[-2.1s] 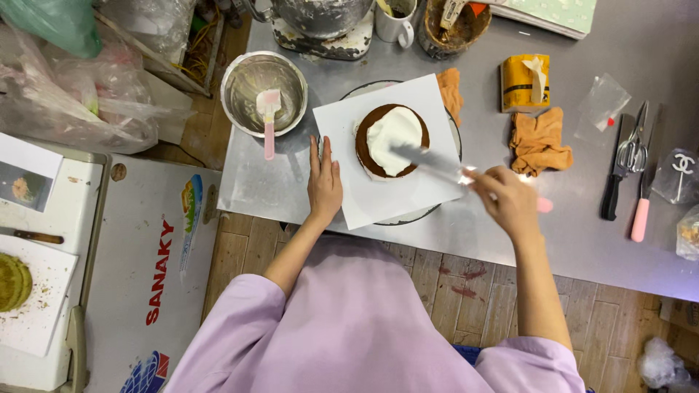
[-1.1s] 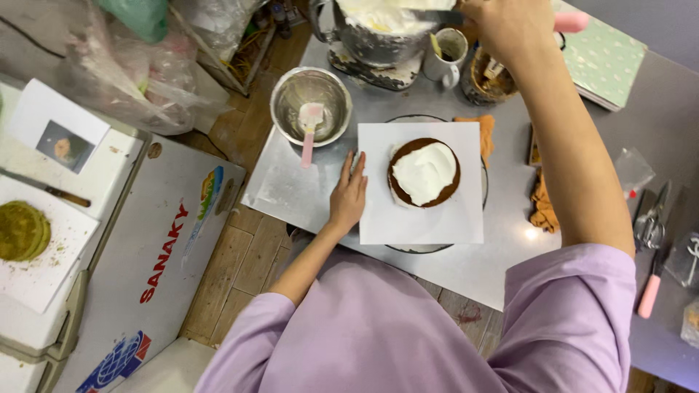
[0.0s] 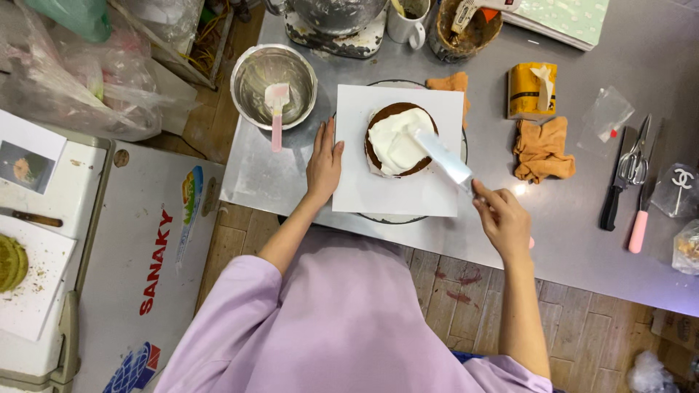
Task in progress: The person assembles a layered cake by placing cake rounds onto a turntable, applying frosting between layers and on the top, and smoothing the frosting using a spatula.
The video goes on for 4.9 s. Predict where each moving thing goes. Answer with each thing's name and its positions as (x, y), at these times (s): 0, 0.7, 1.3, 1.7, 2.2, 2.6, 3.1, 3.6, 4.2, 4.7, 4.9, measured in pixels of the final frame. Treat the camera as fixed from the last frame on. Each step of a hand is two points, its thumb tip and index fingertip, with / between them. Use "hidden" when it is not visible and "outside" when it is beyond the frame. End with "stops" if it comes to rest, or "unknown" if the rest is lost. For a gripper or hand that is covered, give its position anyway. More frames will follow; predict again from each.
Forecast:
long metal icing spatula with pink handle: (467, 182) (461, 169) (461, 129) (299, 31) (289, 67) (233, 206) (253, 179) (315, 171) stops
green cake round: (9, 262) (9, 262) (9, 262) (9, 262) (9, 262) outside outside (156, 183) (319, 148) (319, 132) (324, 131)
yellow pastry brush: (398, 7) (398, 7) (398, 7) hidden hidden hidden hidden hidden outside outside outside
square white cake board: (398, 151) (396, 148) (394, 157) (402, 135) stops
chocolate cake with white frosting: (401, 140) (399, 136) (398, 145) (405, 124) stops
left hand: (341, 143)/(329, 119) (338, 143)/(326, 119) (338, 146)/(327, 123) (313, 188)/(293, 163) (195, 215)/(182, 200) (69, 227)/(16, 231) outside (124, 187)/(154, 168) (267, 163)/(295, 148) (270, 157)/(298, 140) (272, 155)/(302, 139)
right hand: (473, 202)/(475, 184) (461, 202)/(462, 183) (478, 155)/(480, 134) (347, 51)/(334, 24) (340, 65)/(339, 60) (302, 199)/(309, 186) (312, 197)/(327, 173) (312, 209)/(306, 192) outside outside outside

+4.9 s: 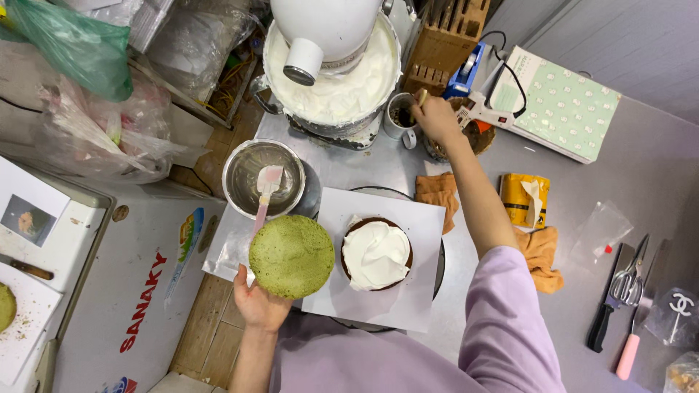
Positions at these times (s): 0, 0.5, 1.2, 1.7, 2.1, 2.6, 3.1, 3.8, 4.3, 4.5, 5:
green cake round: (291, 257) (285, 269) (323, 272) (302, 271) (304, 273) (311, 269) (320, 268) (318, 261) (304, 256) (300, 252) (378, 253)
yellow pastry brush: (421, 99) (436, 89) (385, 274) (364, 306) (415, 280) (407, 284) (365, 291) (388, 285) (455, 133) (442, 110) (424, 119)
left hand: (239, 268)/(276, 247) (233, 279)/(270, 254) (274, 273)/(313, 249) (269, 286)/(290, 255) (261, 292)/(292, 260) (258, 290)/(300, 255) (252, 303)/(299, 249) (234, 298)/(299, 252) (241, 281)/(285, 246) (279, 268)/(283, 230) (401, 283)/(406, 251)
right hand: (418, 100)/(420, 101) (431, 86)/(434, 90) (379, 279)/(373, 285) (350, 317)/(354, 322) (410, 291)/(400, 293) (404, 298)/(399, 297) (354, 305)/(355, 306) (388, 288)/(382, 296) (451, 136)/(447, 143) (429, 107)/(431, 109) (449, 216)/(471, 196)

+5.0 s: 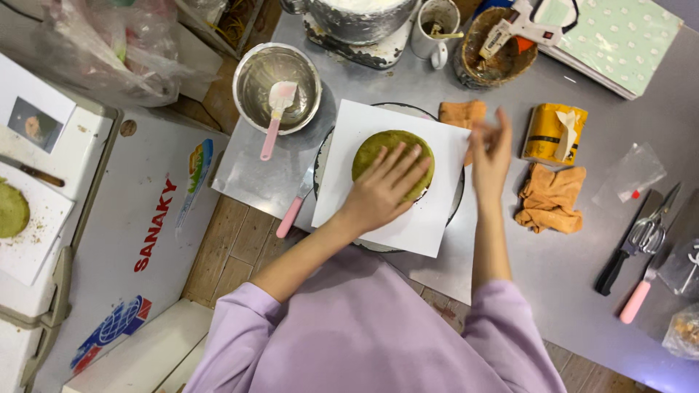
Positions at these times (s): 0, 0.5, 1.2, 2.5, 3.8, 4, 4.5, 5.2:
long metal icing spatula with pink handle: (303, 191) (303, 191) (303, 191) (303, 191) (339, 144) (387, 26) (365, 2) (436, 205)
green cake round: (392, 166) (397, 162) (411, 152) stops
orange cloth: (462, 117) (462, 117) (462, 117) (473, 254) (500, 245) stops
square white cake board: (391, 178) (397, 176) (398, 165) stops
round cake turntable: (389, 178) (394, 176) (397, 166) stops
left hand: (415, 194)/(423, 156) (426, 206)/(439, 157) (380, 186)/(373, 143) (471, 268)/(485, 259) (211, 198)/(221, 184) (214, 208)/(225, 194) (211, 208)/(222, 193) (299, 193)/(307, 175)
right hand: (471, 135)/(497, 112) (444, 198)/(463, 176) (475, 176)/(486, 158) (476, 299)/(489, 290) (346, 185)/(350, 179) (391, 44)/(400, 47) (368, 22)/(377, 27) (429, 232)/(434, 211)

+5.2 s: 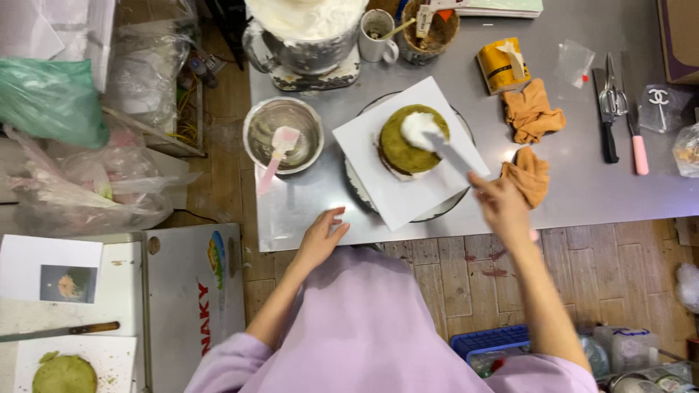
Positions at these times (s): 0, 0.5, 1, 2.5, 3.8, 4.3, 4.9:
long metal icing spatula with pink handle: (467, 172) (507, 157) outside (493, 154) (475, 51) outside (476, 101)
square white cake board: (411, 153) (410, 158) (420, 164) stops
left hand: (346, 225)/(342, 207) (357, 192)/(340, 181) (372, 181)/(351, 176) (372, 172)/(353, 167) stops
right hand: (477, 195)/(472, 177) (529, 168)/(517, 149) outside (521, 168)/(509, 154) (512, 64)/(502, 44) outside (525, 115)/(504, 94)

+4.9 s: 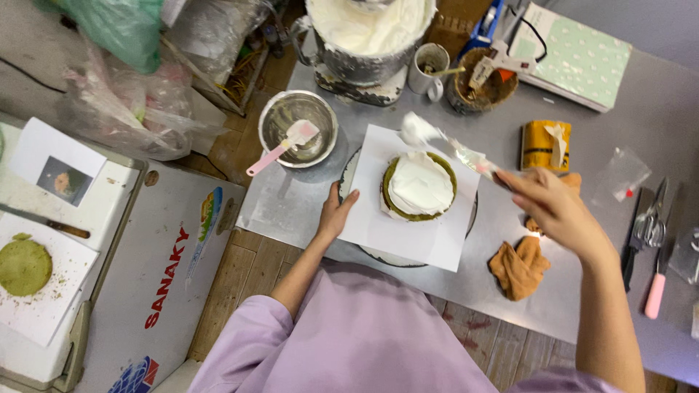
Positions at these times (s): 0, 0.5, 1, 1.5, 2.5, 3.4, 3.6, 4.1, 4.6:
long metal icing spatula with pink handle: (481, 166) (506, 225) (373, 149) (211, 150) (263, 116) (464, 205) (477, 217) (421, 42) (437, 123)
left hand: (356, 192)/(345, 181) (354, 187)/(338, 172) (400, 227)/(398, 227) (287, 191)/(296, 198) (308, 168)/(314, 174) (381, 253)/(382, 244) (345, 209)/(326, 183) (348, 213)/(339, 198) (354, 217)/(341, 200)
right hand: (513, 202)/(499, 173) (514, 250)/(514, 228) (434, 160)/(422, 123) outside outside (448, 261)/(457, 233) (480, 260)/(488, 233) (429, 61)/(417, 47) (456, 158)/(444, 129)

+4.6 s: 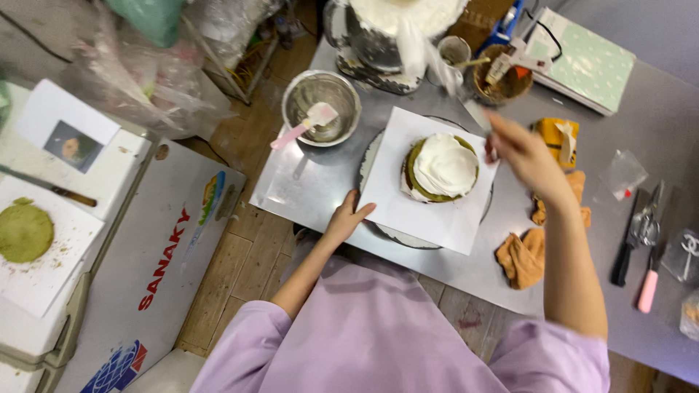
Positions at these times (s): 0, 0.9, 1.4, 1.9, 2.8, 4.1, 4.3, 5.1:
long metal icing spatula with pink handle: (475, 109) (485, 215) (491, 209) (478, 227) (385, 82) (227, 237) (236, 239) (403, 245)
green cake round: (24, 233) (24, 233) (24, 233) (24, 233) (24, 233) (24, 217) outside (268, 166)
square white cake board: (429, 180) (429, 178) (429, 182) (427, 180) (399, 179) stops
round cake turntable: (426, 182) (423, 180) (424, 183) (425, 180) (398, 180) stops
left hand: (372, 206)/(358, 190) (374, 197)/(362, 183) (373, 196)/(362, 183) (372, 194)/(360, 180) (332, 205)/(331, 197) (27, 225)/(24, 220) outside (260, 155)/(256, 125)
right hand: (492, 144)/(482, 115) (499, 237)/(495, 220) (493, 230)/(491, 218) (499, 245)/(492, 229) (395, 116)/(392, 103) (229, 258)/(232, 237) (238, 258)/(241, 236) (391, 274)/(404, 251)

